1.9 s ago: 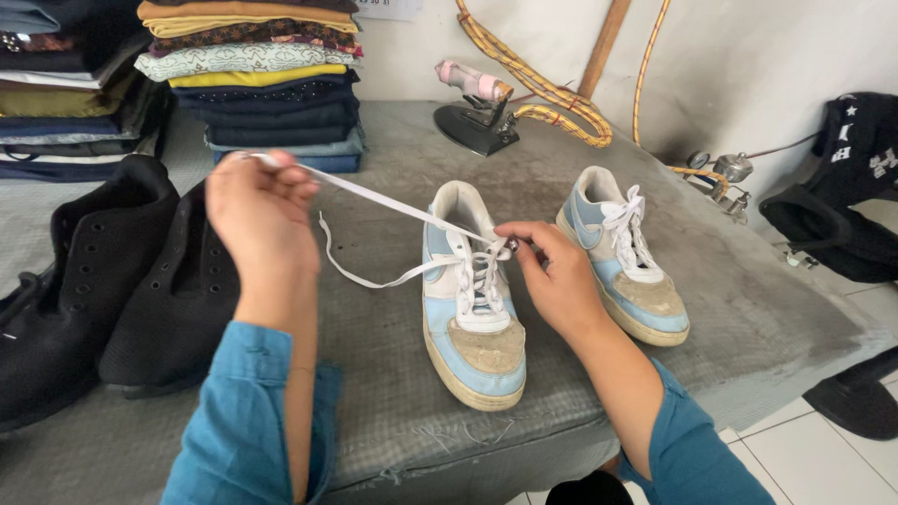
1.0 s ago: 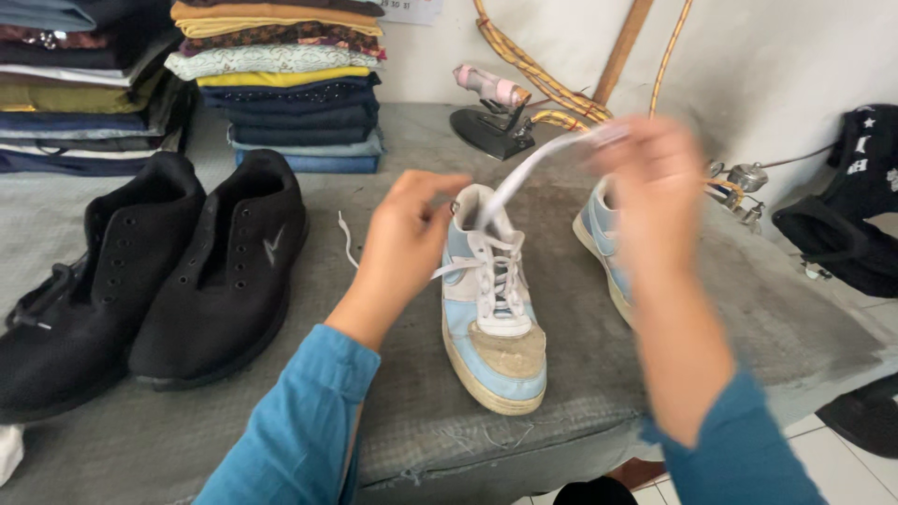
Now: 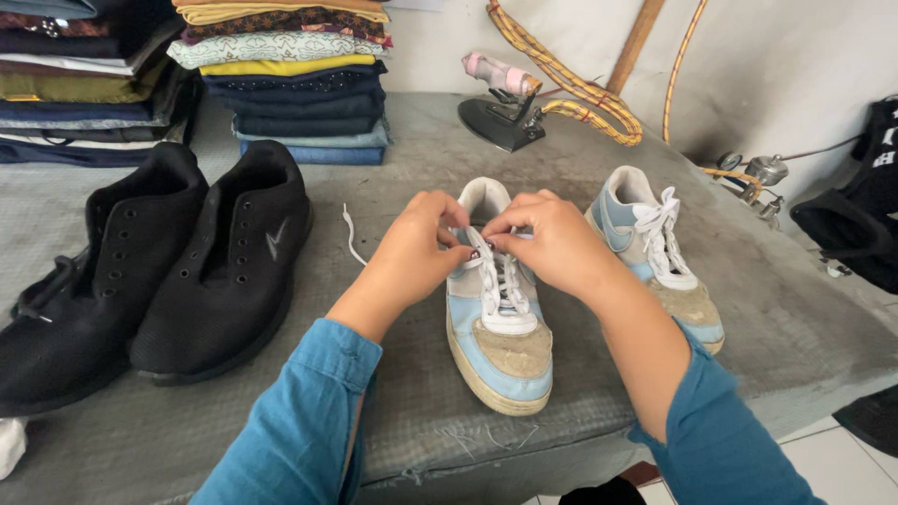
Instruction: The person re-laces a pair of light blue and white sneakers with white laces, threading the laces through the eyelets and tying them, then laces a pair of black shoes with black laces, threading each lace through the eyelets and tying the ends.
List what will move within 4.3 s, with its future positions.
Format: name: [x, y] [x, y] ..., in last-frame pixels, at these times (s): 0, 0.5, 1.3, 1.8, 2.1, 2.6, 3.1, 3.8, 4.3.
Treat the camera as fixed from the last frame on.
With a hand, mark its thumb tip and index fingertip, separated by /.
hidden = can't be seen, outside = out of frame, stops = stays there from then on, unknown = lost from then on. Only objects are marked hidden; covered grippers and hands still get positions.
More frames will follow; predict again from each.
white shoelace: [494, 267] [478, 264] [446, 260] [448, 270] [452, 268] [489, 270] stops
left hand: [471, 253]/[465, 223] [448, 223]/[446, 220] [321, 174]/[316, 178] [351, 226]/[342, 207] [404, 192]/[412, 184] [479, 240]/[472, 234] [474, 245]/[467, 242] [479, 244]/[474, 242] [471, 237]/[475, 226]
right hand: [495, 246]/[488, 237] [492, 233]/[471, 214] [502, 233]/[485, 226] [514, 240]/[493, 224] [511, 240]/[492, 223] [508, 242]/[492, 224] [504, 249]/[495, 221] [495, 257]/[500, 239] [491, 254]/[499, 239]

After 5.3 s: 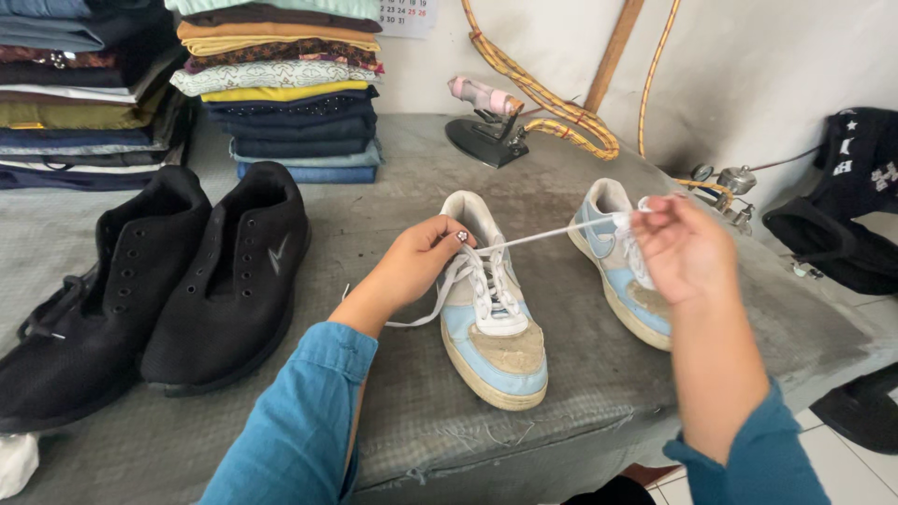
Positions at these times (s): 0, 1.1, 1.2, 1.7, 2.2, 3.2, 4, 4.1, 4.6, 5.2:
left hand: [462, 240]/[472, 245] [493, 223]/[499, 215] [474, 211]/[484, 204] [465, 213]/[469, 205] [495, 243]/[495, 245] [498, 252]/[497, 246] [467, 231]/[467, 238] [475, 241]/[468, 236] [464, 261]/[454, 260] [460, 211]/[479, 221]
right hand: [679, 199]/[673, 203] [512, 209]/[502, 201] [515, 200]/[494, 199] [511, 244]/[500, 238] [513, 243]/[508, 231] [515, 261]/[507, 254] [715, 210]/[705, 212] [742, 203]/[732, 207] [520, 251]/[518, 241] [545, 239]/[541, 246]

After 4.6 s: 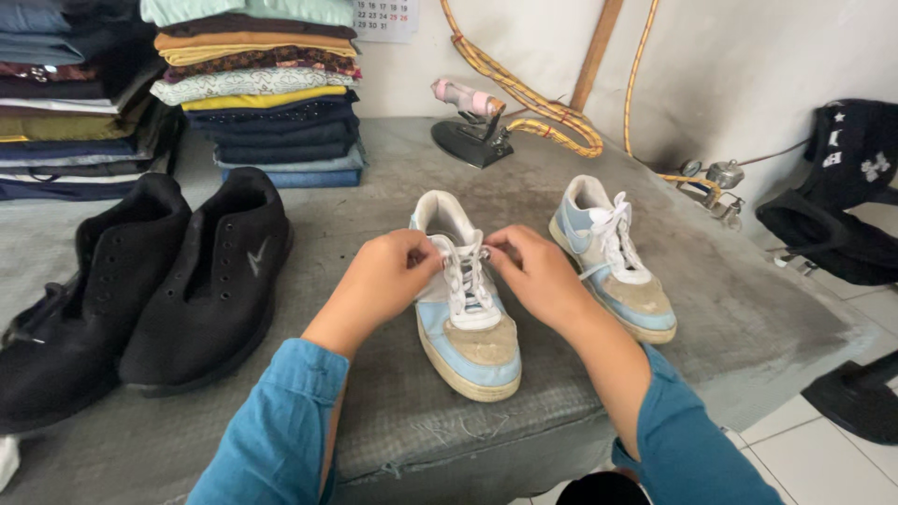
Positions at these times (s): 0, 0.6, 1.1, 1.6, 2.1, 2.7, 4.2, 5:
left hand: [438, 263]/[429, 262] [430, 214]/[450, 224] [474, 248]/[478, 229] [468, 239]/[466, 221] [463, 235]/[470, 218] [435, 287]/[436, 288] [476, 232]/[480, 227] [463, 240]/[465, 230]
right hand: [494, 252]/[492, 242] [517, 239]/[514, 247] [476, 232]/[468, 222] [508, 285]/[503, 261] [486, 231]/[467, 205] [522, 248]/[514, 240] [483, 217]/[475, 214] [472, 253]/[473, 245]

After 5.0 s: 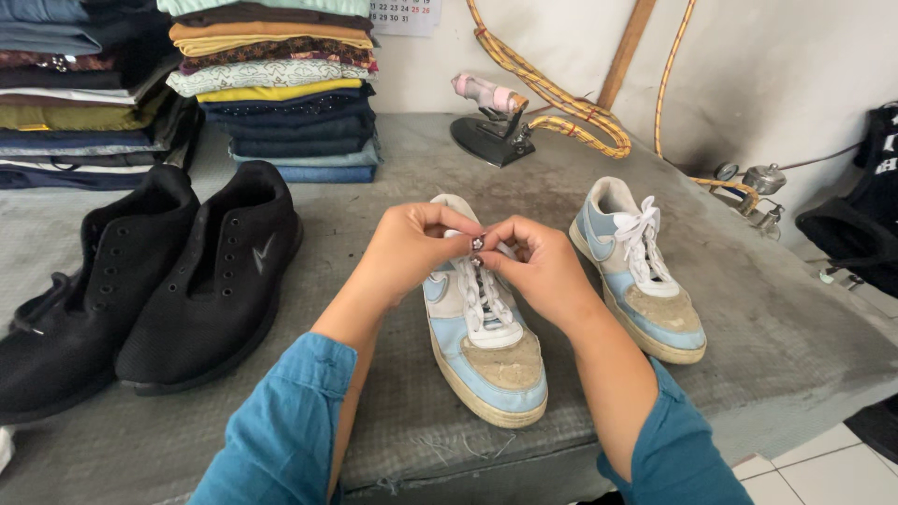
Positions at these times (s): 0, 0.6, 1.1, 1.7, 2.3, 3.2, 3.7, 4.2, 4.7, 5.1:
light blue and white sneaker: [483, 317] [483, 317] [483, 317] [493, 322] [575, 256] [615, 248] stops
white shoelace: [480, 278] [492, 297] [494, 274] [494, 294] [585, 231] [621, 222] stops
black shoe: [215, 283] [215, 283] [215, 283] [215, 283] [215, 283] [294, 274] [306, 281] [422, 278] [466, 287] [466, 287]
black shoelace: hidden hidden hidden hidden hidden hidden hidden [250, 278] [356, 284] [340, 263]
left hand: [472, 242]/[475, 232] [493, 256]/[505, 236] [481, 260]/[469, 249] [494, 343]/[441, 275] [599, 287]/[541, 234] [278, 286]/[245, 252] [308, 282]/[273, 248] [439, 312]/[413, 261] [312, 256]/[316, 236] [331, 247]/[329, 237]
right hand: [482, 257]/[484, 248] [499, 234]/[481, 220] [512, 239]/[507, 232] [520, 354]/[508, 290] [623, 295]/[610, 264] [416, 328]/[401, 275] [369, 303]/[361, 267] [475, 313]/[470, 272] [485, 291]/[472, 265] [375, 271]/[362, 252]

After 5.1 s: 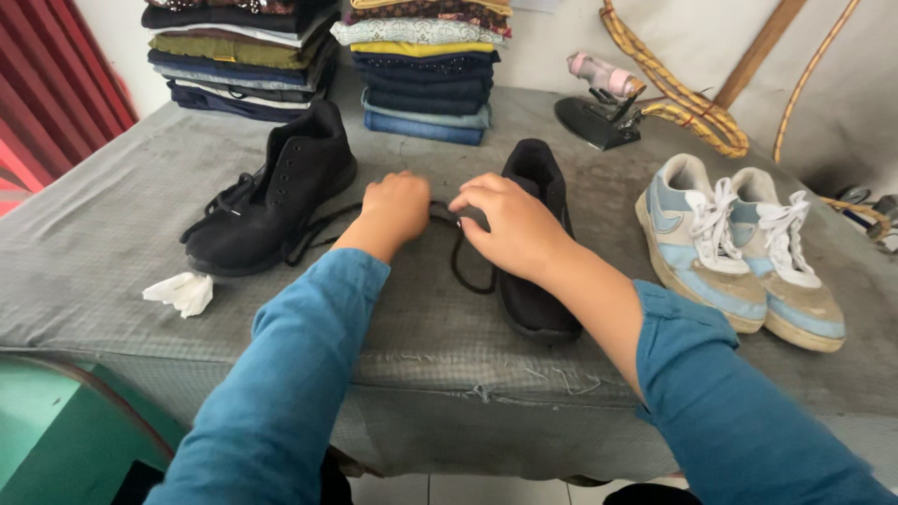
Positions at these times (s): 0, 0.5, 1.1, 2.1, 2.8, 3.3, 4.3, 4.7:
black shoe: [537, 245] [537, 245] [537, 245] [552, 244] [557, 246] [555, 254] [544, 251] [545, 247]
black shoelace: [428, 217] [489, 255] [538, 301] [475, 311] [489, 319] [489, 321] [438, 293] [434, 287]
left hand: [421, 202]/[420, 194] [501, 178]/[500, 176] [608, 202]/[602, 197] [547, 278]/[550, 268] [551, 264]/[548, 260] [548, 206]/[551, 197] [532, 289]/[532, 244] [522, 279]/[528, 241]
right hand: [463, 224]/[455, 205] [539, 198]/[540, 188] [644, 223]/[635, 206] [579, 269]/[580, 266] [583, 280]/[572, 238] [571, 242]/[568, 223] [552, 266]/[548, 259] [537, 264]/[535, 255]

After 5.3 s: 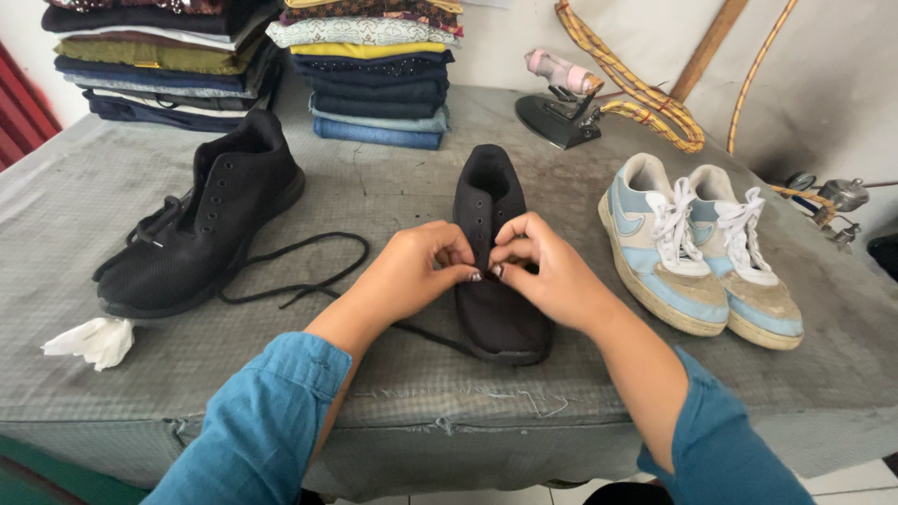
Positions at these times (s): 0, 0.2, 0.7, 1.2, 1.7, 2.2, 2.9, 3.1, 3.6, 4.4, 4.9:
black shoelace: [379, 311] [385, 314] [388, 302] [436, 355] [453, 344] [423, 226] [523, 315] [539, 310] [478, 319] [559, 190] [511, 246]
left hand: [476, 277]/[465, 264] [474, 255]/[470, 250] [397, 206]/[392, 204] [495, 289]/[453, 276] [465, 255]/[468, 269] [208, 56]/[237, 62] [425, 231]/[395, 225] [463, 287]/[447, 264] [460, 193]/[472, 219] [528, 83]/[531, 103] [417, 105]/[426, 116]
right hand: [494, 271]/[498, 241] [501, 309]/[512, 237] [539, 317]/[556, 308] [586, 316]/[567, 302] [511, 330]/[513, 295] [525, 316]/[519, 288] [637, 186]/[617, 167] [626, 187]/[609, 160] [540, 270]/[527, 258] [660, 81]/[642, 66] [603, 189]/[591, 172]

